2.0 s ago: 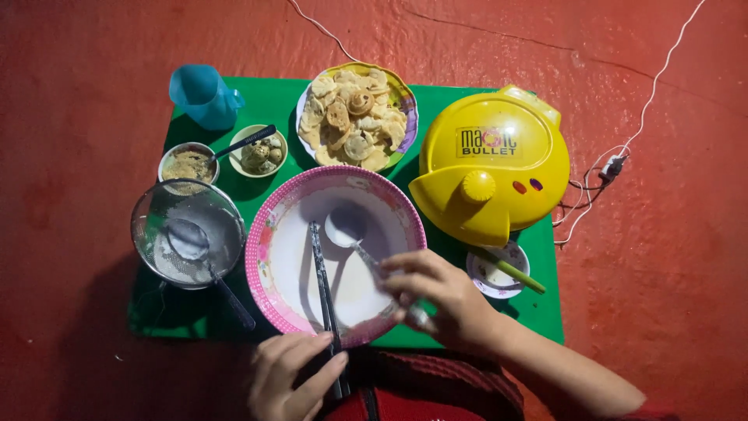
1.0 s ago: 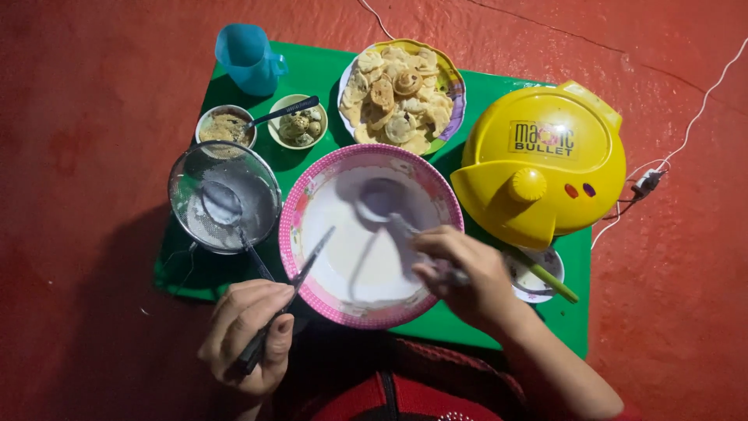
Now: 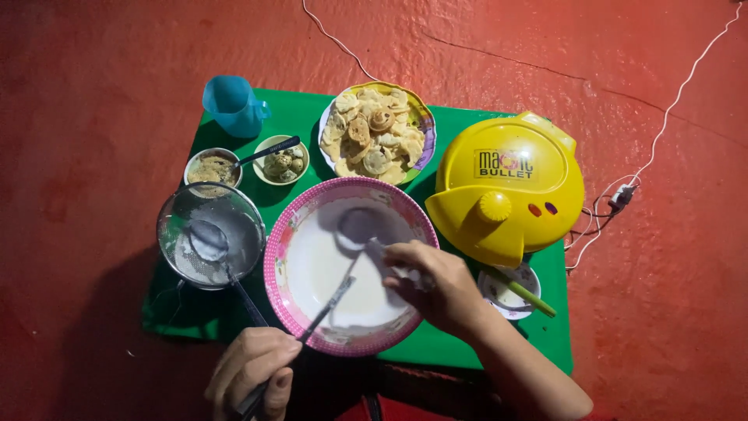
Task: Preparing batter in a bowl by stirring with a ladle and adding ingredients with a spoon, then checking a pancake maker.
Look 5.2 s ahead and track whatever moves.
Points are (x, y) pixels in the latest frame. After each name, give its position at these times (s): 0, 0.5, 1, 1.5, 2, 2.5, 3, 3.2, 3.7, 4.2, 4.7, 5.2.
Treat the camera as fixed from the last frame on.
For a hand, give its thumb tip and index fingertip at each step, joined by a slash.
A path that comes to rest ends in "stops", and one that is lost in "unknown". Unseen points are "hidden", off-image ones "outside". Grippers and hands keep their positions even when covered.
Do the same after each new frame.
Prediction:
metal ladle: (385, 254) (412, 278) (396, 259) (354, 279) (410, 303) (365, 261) (393, 257) (417, 306) (367, 258) (383, 237) (431, 273) (366, 256)
pair of black chopsticks: (299, 343) (282, 337) (311, 348) (310, 360) (281, 326) (309, 345) (309, 339) (287, 323) (298, 353) (288, 358) (264, 339) (251, 345)
left hand: (285, 371)/(298, 352) (269, 366)/(281, 347) (304, 374)/(308, 352) (307, 383)/(312, 360) (274, 347)/(281, 326) (298, 370)/(311, 351) (306, 371)/(319, 346) (286, 352)/(296, 329) (287, 381)/(302, 363) (265, 391)/(288, 368) (251, 363)/(264, 343) (224, 386)/(250, 358)
right hand: (385, 286)/(387, 259) (419, 309)/(419, 285) (402, 294)/(402, 274) (356, 317)/(355, 289) (415, 319)/(413, 294) (364, 294)/(367, 276) (392, 287)/(393, 266) (432, 314)/(425, 298) (385, 293)/(373, 277) (417, 275)/(390, 260) (451, 288)/(423, 258) (391, 251)/(381, 240)

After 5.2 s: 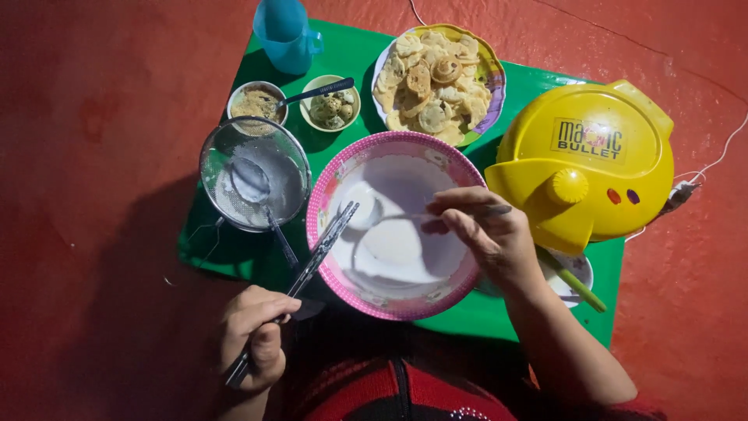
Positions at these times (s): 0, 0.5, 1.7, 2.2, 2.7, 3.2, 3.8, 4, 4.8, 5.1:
metal ladle: (418, 218) (479, 204) (434, 214) (468, 264) (450, 223) (442, 284) (469, 246) (464, 233) (424, 214) (466, 275)
pair of black chopsticks: (293, 292) (312, 299) (337, 304) (331, 297) (308, 285) (309, 285) (309, 289) (316, 294) (345, 313) (320, 292)
left hand: (268, 330)/(291, 305) (288, 329)/(306, 309) (320, 330)/(334, 314) (312, 322)/(326, 306) (292, 316)/(303, 294) (291, 314)/(303, 294) (290, 323)/(302, 302) (297, 322)/(309, 304) (325, 336)/(339, 324) (302, 318)/(314, 303)
right hand: (448, 216)/(437, 203) (517, 254)/(510, 225) (457, 235)/(448, 222) (493, 275)/(486, 256) (467, 254)/(464, 237) (472, 295)/(460, 266) (475, 261)/(479, 238) (468, 252)/(470, 234) (438, 242)/(432, 223) (490, 276)/(480, 259)

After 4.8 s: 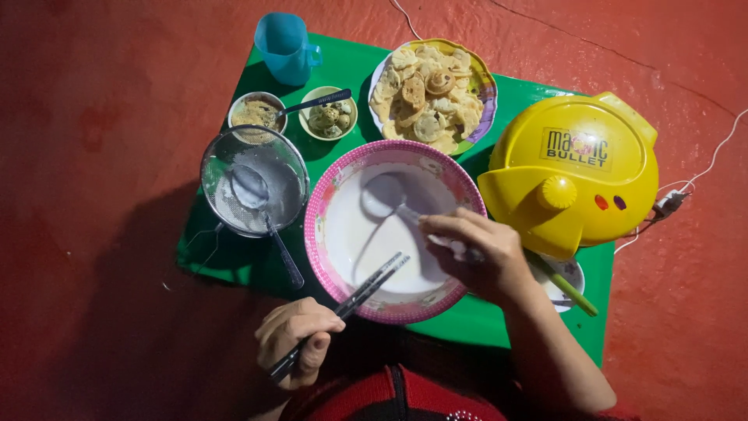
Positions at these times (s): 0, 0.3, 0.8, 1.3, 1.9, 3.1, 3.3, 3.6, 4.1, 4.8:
metal ladle: (417, 219) (458, 278) (429, 273) (413, 250) (462, 272) (474, 278) (417, 272) (437, 225) (466, 260) (447, 263)
pair of black chopsticks: (340, 315) (316, 294) (304, 291) (300, 291) (313, 292) (310, 291) (304, 287) (303, 295) (307, 296) (319, 301)
left hand: (321, 337)/(334, 326) (298, 320)/(310, 305) (285, 318)/(297, 299) (286, 322)/(297, 301) (299, 320)/(312, 302) (293, 314)/(306, 298) (285, 317)/(298, 297) (284, 327)/(298, 308) (290, 325)/(303, 305) (302, 329)/(316, 313)
right hand: (431, 246)/(426, 227) (482, 279)/(472, 262) (465, 290)/(454, 267) (436, 275)/(429, 251) (494, 262)/(484, 238) (499, 276)/(489, 245) (443, 286)/(434, 261) (444, 256)/(443, 238) (474, 282)/(474, 262) (467, 282)/(467, 262)

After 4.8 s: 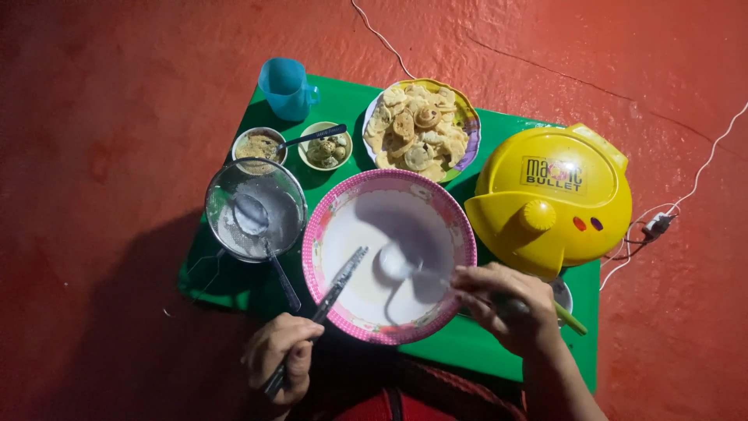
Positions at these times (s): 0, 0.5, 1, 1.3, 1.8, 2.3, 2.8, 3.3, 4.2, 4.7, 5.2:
metal ladle: (439, 281) (414, 256) (415, 255) (408, 295) (391, 265) (438, 294) (415, 295) (425, 221) (399, 254) (435, 224) (479, 200)
pair of black chopsticks: (318, 319) (349, 331) (339, 332) (345, 347) (343, 339) (313, 306) (303, 305) (310, 306) (298, 308) (309, 319) (327, 322)
left hand: (302, 346)/(315, 331) (339, 361)/(351, 347) (328, 364)/(339, 346) (335, 377)/(348, 358) (331, 365)/(345, 348) (307, 332)/(315, 315) (286, 334)/(297, 313) (297, 328)/(307, 311) (277, 348)/(289, 324) (289, 351)/(302, 331) (314, 348)/(325, 333)
right hand: (459, 299)/(458, 280) (420, 289)/(419, 272) (419, 286)/(418, 272) (425, 314)/(416, 297) (404, 297)/(399, 279) (454, 303)/(447, 286) (442, 309)/(435, 285) (454, 265)/(427, 246) (428, 242)/(418, 226) (467, 234)/(459, 220) (604, 187)/(577, 179)

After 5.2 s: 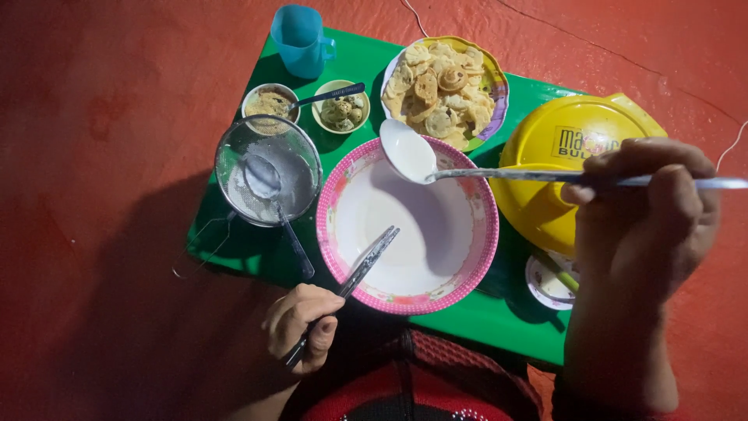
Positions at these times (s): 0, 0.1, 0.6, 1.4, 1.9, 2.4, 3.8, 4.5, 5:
metal ladle: (514, 174) (513, 168) (509, 167) (417, 245) (422, 249) (484, 247) (419, 249) (463, 255) (442, 260)
pair of black chopsticks: (342, 295) (342, 295) (348, 298) (356, 305) (348, 302) (330, 278) (361, 303) (326, 276) (350, 309)
left hand: (329, 320)/(339, 305) (329, 320)/(339, 305) (334, 324)/(344, 307) (346, 330)/(355, 314) (335, 324)/(347, 309) (318, 302)/(328, 285) (346, 327)/(357, 312) (314, 300)/(323, 284) (327, 327)/(341, 317)
right hand: (665, 164)/(630, 155) (685, 155)/(643, 146) (656, 143)/(614, 137) (445, 256)/(435, 244) (453, 250)/(441, 231) (506, 250)/(499, 237) (446, 252)/(435, 225) (490, 258)/(489, 230) (471, 268)/(461, 242)

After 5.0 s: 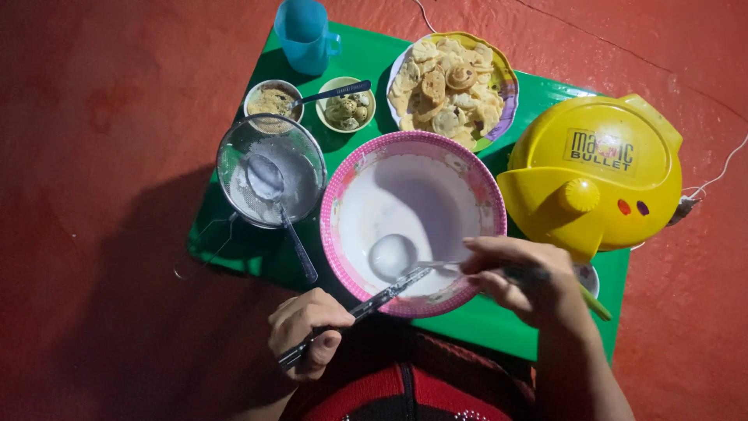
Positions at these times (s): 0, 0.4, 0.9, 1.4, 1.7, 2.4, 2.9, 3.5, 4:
metal ladle: (450, 264) (448, 241) (497, 258) (467, 268) (456, 229) (463, 279) (494, 262) (425, 241) (451, 288)
pair of black chopsticks: (356, 315) (330, 298) (335, 300) (326, 301) (335, 295) (333, 286) (336, 293) (319, 287) (329, 286)
left hand: (334, 334)/(347, 322) (318, 321)/(330, 304) (315, 318)/(330, 305) (305, 317)/(321, 305) (319, 317)/(332, 301) (323, 310)/(330, 294) (322, 317)/(332, 300) (300, 321)/(310, 298) (313, 309)/(323, 292)
right hand: (480, 274)/(470, 246) (475, 264)/(468, 245) (528, 266)/(521, 248) (493, 284)/(488, 256) (468, 256)/(465, 244) (494, 289)/(489, 266) (524, 283)/(516, 260) (449, 272)/(445, 251) (482, 308)/(473, 293)

